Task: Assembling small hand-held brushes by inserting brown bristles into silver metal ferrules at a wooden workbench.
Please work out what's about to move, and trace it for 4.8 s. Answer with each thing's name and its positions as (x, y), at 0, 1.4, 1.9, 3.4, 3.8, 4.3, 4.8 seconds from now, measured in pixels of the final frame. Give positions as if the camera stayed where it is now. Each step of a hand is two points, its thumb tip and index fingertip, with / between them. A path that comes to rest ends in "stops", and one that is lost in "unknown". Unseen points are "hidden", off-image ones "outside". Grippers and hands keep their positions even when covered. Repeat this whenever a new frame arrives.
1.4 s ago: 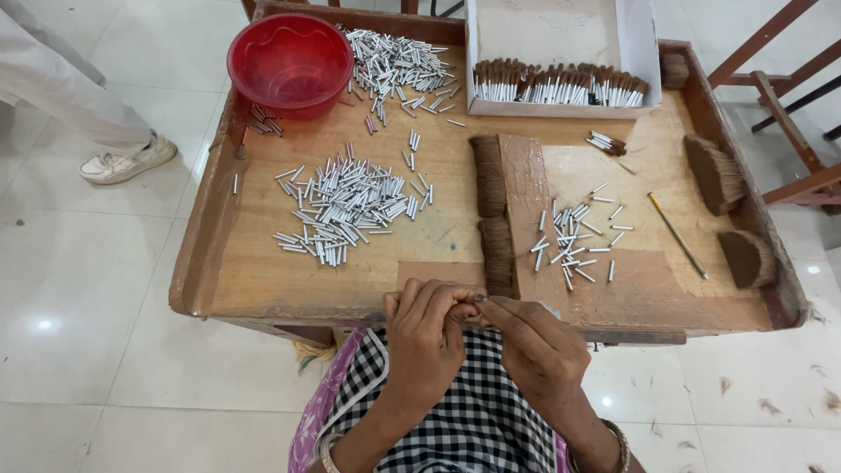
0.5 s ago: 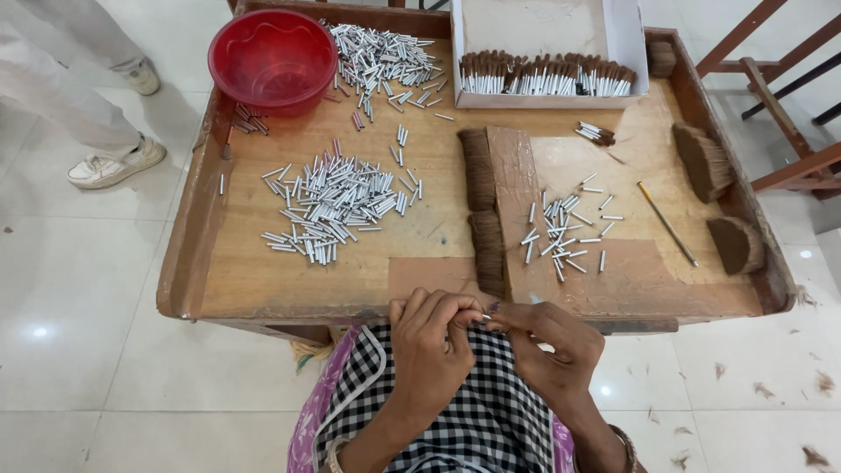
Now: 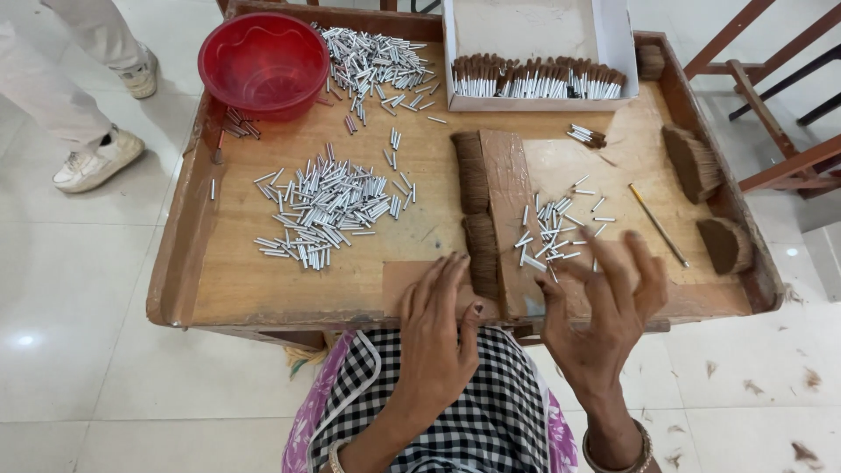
tuft of brown bristles: hidden (502, 310) (471, 308) (481, 316) (488, 321) hidden hidden
left hand: (475, 305)/(473, 271) (490, 306)/(489, 308) (429, 289)/(423, 280) (458, 305)/(454, 307) (461, 308)/(458, 315) (482, 329)/(464, 275) (477, 284)/(473, 265)
right hand: (551, 287)/(544, 284) (528, 308)/(515, 300) (492, 306)/(478, 302) (492, 323)/(479, 304) (509, 317)/(497, 307) (505, 287)/(512, 272) (489, 284)/(495, 272)

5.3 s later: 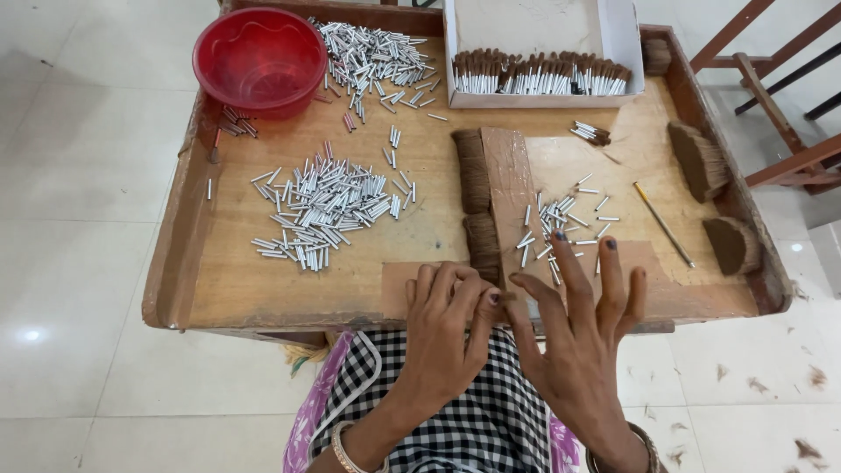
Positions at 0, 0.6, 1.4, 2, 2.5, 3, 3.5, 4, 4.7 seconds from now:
silver metal ferrule: hidden hidden (441, 309) (463, 315) (465, 318) (509, 289) hidden hidden hidden
tuft of brown bristles: (505, 297) (465, 315) (451, 309) hidden hidden hidden hidden hidden hidden
tuft of brown bristles: hidden hidden hidden hidden hidden hidden (484, 270) (492, 289) (485, 320)
left hand: (491, 295)/(487, 291) (462, 321)/(456, 316) (420, 307)/(421, 302) (448, 309)/(445, 312) (448, 310)/(445, 311) (468, 315)/(471, 304) (479, 294)/(476, 260) (476, 285)/(483, 257) (482, 316)/(479, 316)
right hand: (516, 303)/(522, 281) (490, 313)/(477, 306) (469, 311)/(463, 305) (486, 320)/(474, 300) (488, 323)/(474, 300) (531, 294)/(531, 286) (492, 282)/(492, 268) (506, 298)/(509, 289) (506, 312)/(499, 309)

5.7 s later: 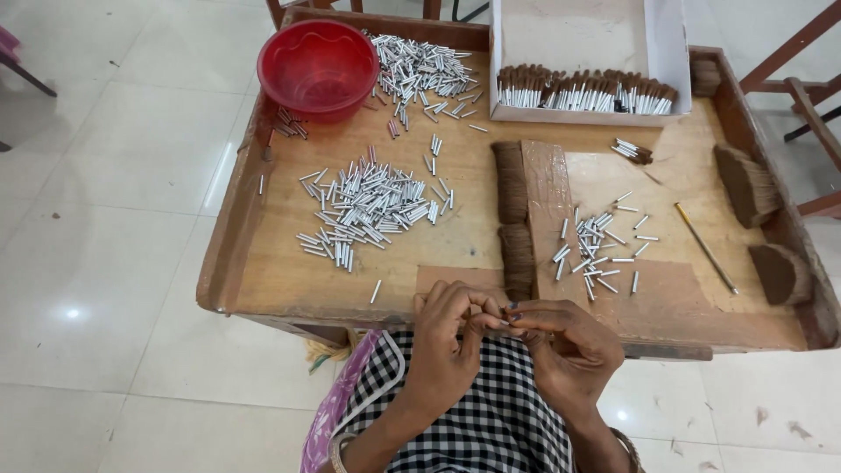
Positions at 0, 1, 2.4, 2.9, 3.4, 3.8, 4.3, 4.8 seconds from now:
silver metal ferrule: (503, 322) (487, 321) (514, 335) hidden hidden hidden hidden hidden
silver metal ferrule: (376, 292) (376, 292) (376, 292) (376, 292) (376, 292) (376, 292) (376, 292) (409, 305)
tuft of brown bristles: hidden hidden hidden hidden (521, 283) (536, 302) (521, 323) (504, 331)
left hand: (493, 316)/(491, 314) (482, 314)/(477, 314) (488, 327)/(496, 334) (509, 335)/(493, 279) (514, 297)/(512, 275) (528, 301)/(531, 293) (505, 317)/(516, 319) (419, 312)/(403, 291)
right hand: (523, 318)/(520, 315) (512, 327)/(502, 312) (541, 337)/(530, 330) (547, 299)/(559, 278) (525, 298)/(528, 286) (542, 310)/(546, 304) (559, 320)/(543, 315) (529, 326)/(513, 323)

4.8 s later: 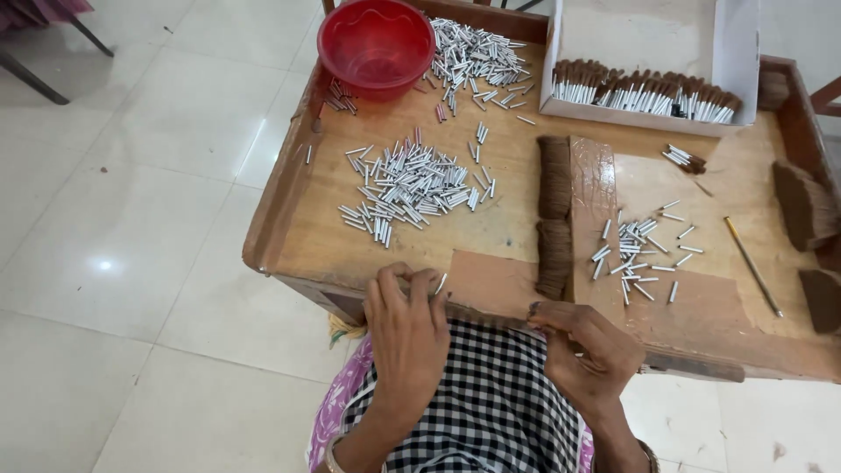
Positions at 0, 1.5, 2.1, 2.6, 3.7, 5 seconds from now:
silver metal ferrule: (440, 284) (532, 313) (546, 324) (541, 332) hidden hidden
tuft of brown bristles: hidden hidden hidden hidden (549, 265) (516, 306)
left hand: (448, 293)/(434, 270) (508, 315)/(520, 311) (509, 323)/(527, 318) (505, 326)/(521, 326) (545, 279)/(541, 258) (401, 257)/(392, 250)
right hand: (557, 317)/(542, 313) (565, 330)/(553, 309) (563, 334)/(555, 323) (567, 341)/(559, 332) (556, 280)/(559, 270) (540, 307)/(524, 301)

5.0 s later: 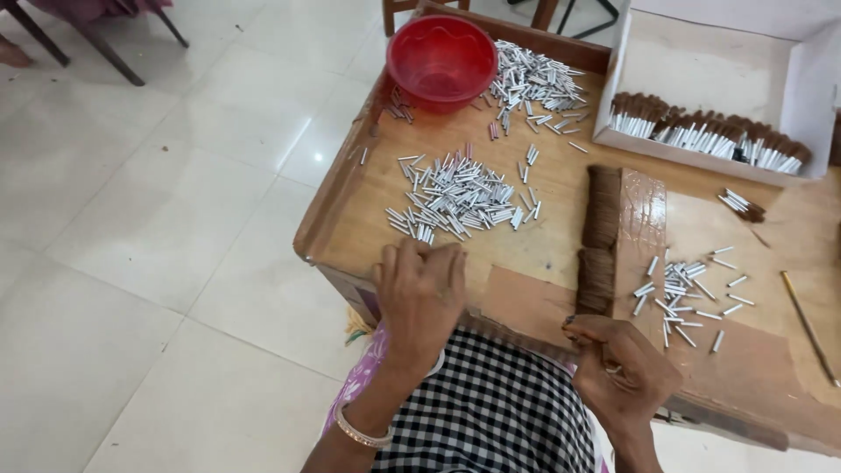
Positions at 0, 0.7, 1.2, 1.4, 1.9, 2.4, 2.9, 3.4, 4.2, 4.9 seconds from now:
silver metal ferrule: hidden (585, 338) (590, 337) (588, 333) (580, 330) (567, 319) (573, 330) (560, 334) (559, 342) (552, 338)
tuft of brown bristles: (569, 328) (593, 342) (601, 343) (600, 340) (594, 336) (583, 324) (589, 335) (586, 345) stops
left hand: (463, 258)/(455, 249) (561, 324)/(572, 323) (554, 322)/(577, 323) (554, 318)/(572, 320) (547, 320)/(562, 316) (549, 314)/(550, 315) (553, 324)/(556, 326) (576, 342)/(573, 341) (572, 353)/(569, 343) (566, 349)/(564, 338)
right hand: (594, 334)/(579, 324) (605, 350)/(609, 341) (626, 354)/(620, 337) (617, 352)/(613, 325) (600, 340)/(602, 309) (590, 365)/(594, 365) (587, 366)/(595, 369) (615, 357)/(617, 338) (621, 359)/(604, 340) (634, 363)/(619, 345)

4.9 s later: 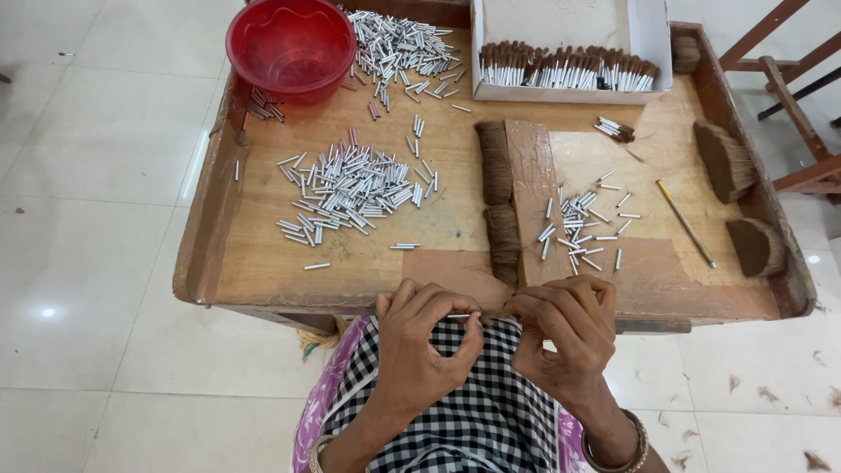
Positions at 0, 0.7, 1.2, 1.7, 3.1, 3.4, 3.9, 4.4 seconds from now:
silver metal ferrule: (459, 315) (447, 300) (455, 309) (447, 298) (471, 311) (487, 324) hidden hidden
tuft of brown bristles: (489, 314) (468, 299) (481, 310) (469, 298) hidden hidden hidden hidden
left hand: (474, 322)/(469, 312) (459, 305)/(454, 298) (468, 314)/(463, 305) (460, 303)/(456, 299) (461, 309)/(460, 310) (464, 319)/(458, 327) (453, 270)/(460, 225) (463, 268)/(473, 223)
right hand: (537, 312)/(517, 303) (519, 302)/(516, 289) (516, 307)/(500, 296) (522, 303)/(515, 296) (504, 312)/(491, 304) (515, 325)/(507, 315) (505, 300)/(510, 287) (513, 282)/(530, 252)

